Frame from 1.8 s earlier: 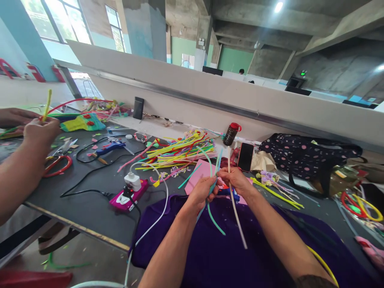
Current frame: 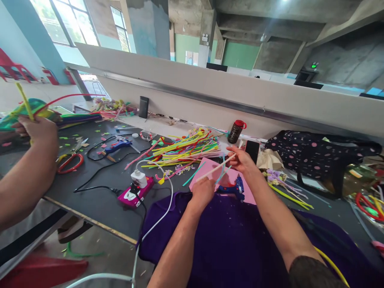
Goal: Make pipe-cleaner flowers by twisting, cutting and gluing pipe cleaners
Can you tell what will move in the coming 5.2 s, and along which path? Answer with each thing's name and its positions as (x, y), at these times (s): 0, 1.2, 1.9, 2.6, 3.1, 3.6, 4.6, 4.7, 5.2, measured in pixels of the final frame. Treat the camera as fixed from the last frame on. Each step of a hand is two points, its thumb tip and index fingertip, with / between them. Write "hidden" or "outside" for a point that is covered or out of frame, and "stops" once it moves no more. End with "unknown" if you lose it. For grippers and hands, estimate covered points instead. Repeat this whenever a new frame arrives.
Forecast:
teal pipe cleaners: (221, 175) (209, 173) stops
single cream pipe cleaner: (215, 170) (177, 179) (172, 180) stops
left hand: (214, 185)/(214, 186) (211, 180)/(210, 178) (212, 175)/(212, 173) (206, 165)/(204, 158) (205, 167)/(205, 164) (204, 167)/(203, 161) (202, 164)/(202, 163) (199, 161)/(200, 158) (196, 164)/(191, 157)
right hand: (230, 146)/(227, 150) (210, 154)/(209, 154) (208, 146)/(211, 150) (212, 152)/(214, 154) (215, 154)/(216, 156) (215, 155)/(212, 155) (211, 143)/(210, 145) (210, 145)/(211, 146) (219, 139)/(220, 141)

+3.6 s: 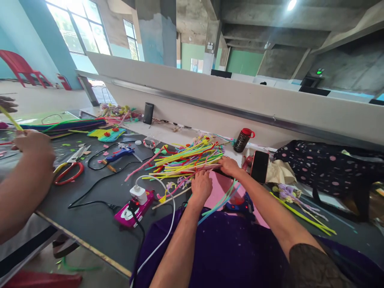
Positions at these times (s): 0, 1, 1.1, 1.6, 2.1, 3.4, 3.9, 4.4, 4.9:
teal pipe cleaners: (222, 202) (222, 202) (222, 202) (222, 202) (222, 202) (222, 203) (214, 178) (191, 189) (200, 182)
bunch of pale pink pipe cleaners: hidden (203, 161) (205, 160) (207, 158) (223, 147) (202, 173) (205, 174) (209, 181) (220, 196)
bunch of cream pipe cleaners: hidden hidden hidden hidden hidden (205, 171) (208, 173) (215, 173) (230, 188)
left hand: (210, 179)/(210, 173) (209, 177)/(209, 175) (206, 174)/(207, 169) (202, 176)/(197, 168) (199, 173)/(193, 167) (209, 165)/(211, 168) (213, 168)/(216, 170) (216, 172)/(220, 172) (234, 184)/(238, 190)
right hand: (222, 167)/(219, 165) (218, 154)/(218, 155) (218, 155)/(218, 156) (228, 150)/(229, 151) (251, 135)/(250, 137) (237, 188)/(228, 187) (222, 177)/(220, 177) (221, 168)/(218, 168) (236, 172)/(235, 175)

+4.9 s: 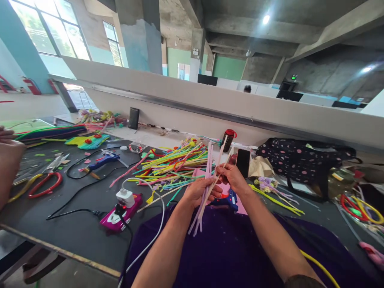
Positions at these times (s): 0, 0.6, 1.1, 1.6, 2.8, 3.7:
bunch of pale pink pipe cleaners: (205, 192) (216, 196) (215, 198) (218, 199) (222, 208) (224, 208)
bunch of cream pipe cleaners: (213, 184) (225, 192) (220, 192) (222, 203) (229, 204) (228, 207)
left hand: (216, 180)/(221, 185) (226, 186)/(229, 190) (228, 186)/(227, 194) (230, 188)/(234, 196) (234, 192)/(238, 199) (235, 193)/(240, 195)
right hand: (217, 169)/(218, 171) (230, 182)/(229, 180) (228, 181)/(227, 179) (234, 176)/(232, 175) (234, 175)/(235, 179) (241, 169)/(237, 161)

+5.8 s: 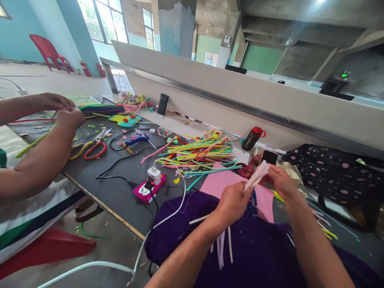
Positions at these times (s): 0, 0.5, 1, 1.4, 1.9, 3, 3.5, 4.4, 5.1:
single cream pipe cleaner: (229, 232) (232, 200) (232, 200) (229, 198) (228, 195) (232, 214) (230, 217) stops
bunch of pale pink pipe cleaners: (235, 205) (231, 201) (230, 201) (228, 199) (227, 197) (232, 212) (235, 215) (233, 215) (232, 216)
bunch of cream pipe cleaners: (231, 206) (237, 195) (235, 195) (233, 192) (231, 190) (229, 212) stops
left hand: (252, 190)/(255, 193) (250, 185)/(257, 192) (248, 183)/(254, 190) (243, 179)/(251, 186) (242, 177)/(247, 183) (245, 184)/(247, 184) (249, 187)/(253, 191) (250, 188)/(250, 196) (248, 186)/(250, 192)
right hand: (258, 171)/(252, 174) (224, 159)/(219, 156) (222, 152)/(221, 151) (225, 145)/(224, 145) (236, 132)/(236, 133) (265, 168)/(261, 163) (252, 176)/(250, 179) (249, 175)/(248, 180) (249, 175)/(247, 178)

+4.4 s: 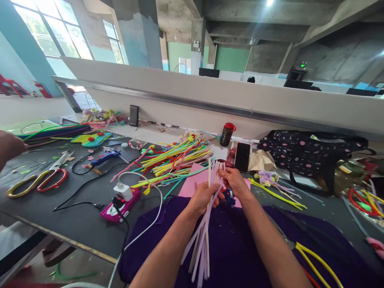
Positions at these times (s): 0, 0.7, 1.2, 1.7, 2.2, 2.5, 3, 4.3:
bunch of pale pink pipe cleaners: (208, 214) (207, 215) (209, 217) (209, 217) (208, 218) (208, 217) (215, 217) (221, 213)
left hand: (221, 184)/(223, 191) (219, 182)/(223, 188) (219, 183)/(223, 185) (221, 186)/(223, 188) (220, 183)/(222, 188) (217, 181)/(219, 184) (215, 180)/(220, 182) (215, 182)/(213, 182)

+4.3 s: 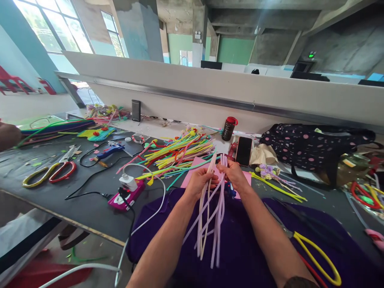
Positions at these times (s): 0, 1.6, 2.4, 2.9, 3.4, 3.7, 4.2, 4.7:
bunch of pale pink pipe cleaners: (221, 203) (245, 202) (247, 201) (245, 202) (244, 201) (248, 199) (229, 199) (209, 204)
bunch of cream pipe cleaners: (205, 203) (190, 202) (193, 207) (192, 206) (198, 227) (200, 225) (219, 234) (219, 234)
left hand: (215, 174)/(214, 174) (206, 171)/(207, 175) (205, 184)/(203, 183) (203, 185)/(203, 179) (215, 203)/(219, 197) (220, 199)/(221, 195) (225, 188)/(229, 193) (221, 182)/(223, 184)
right hand: (218, 165)/(220, 167) (240, 154)/(240, 160) (242, 154)/(242, 160) (241, 154)/(241, 160) (241, 155)/(240, 161) (247, 152)/(246, 158) (233, 155)/(231, 160) (218, 165)/(221, 171)

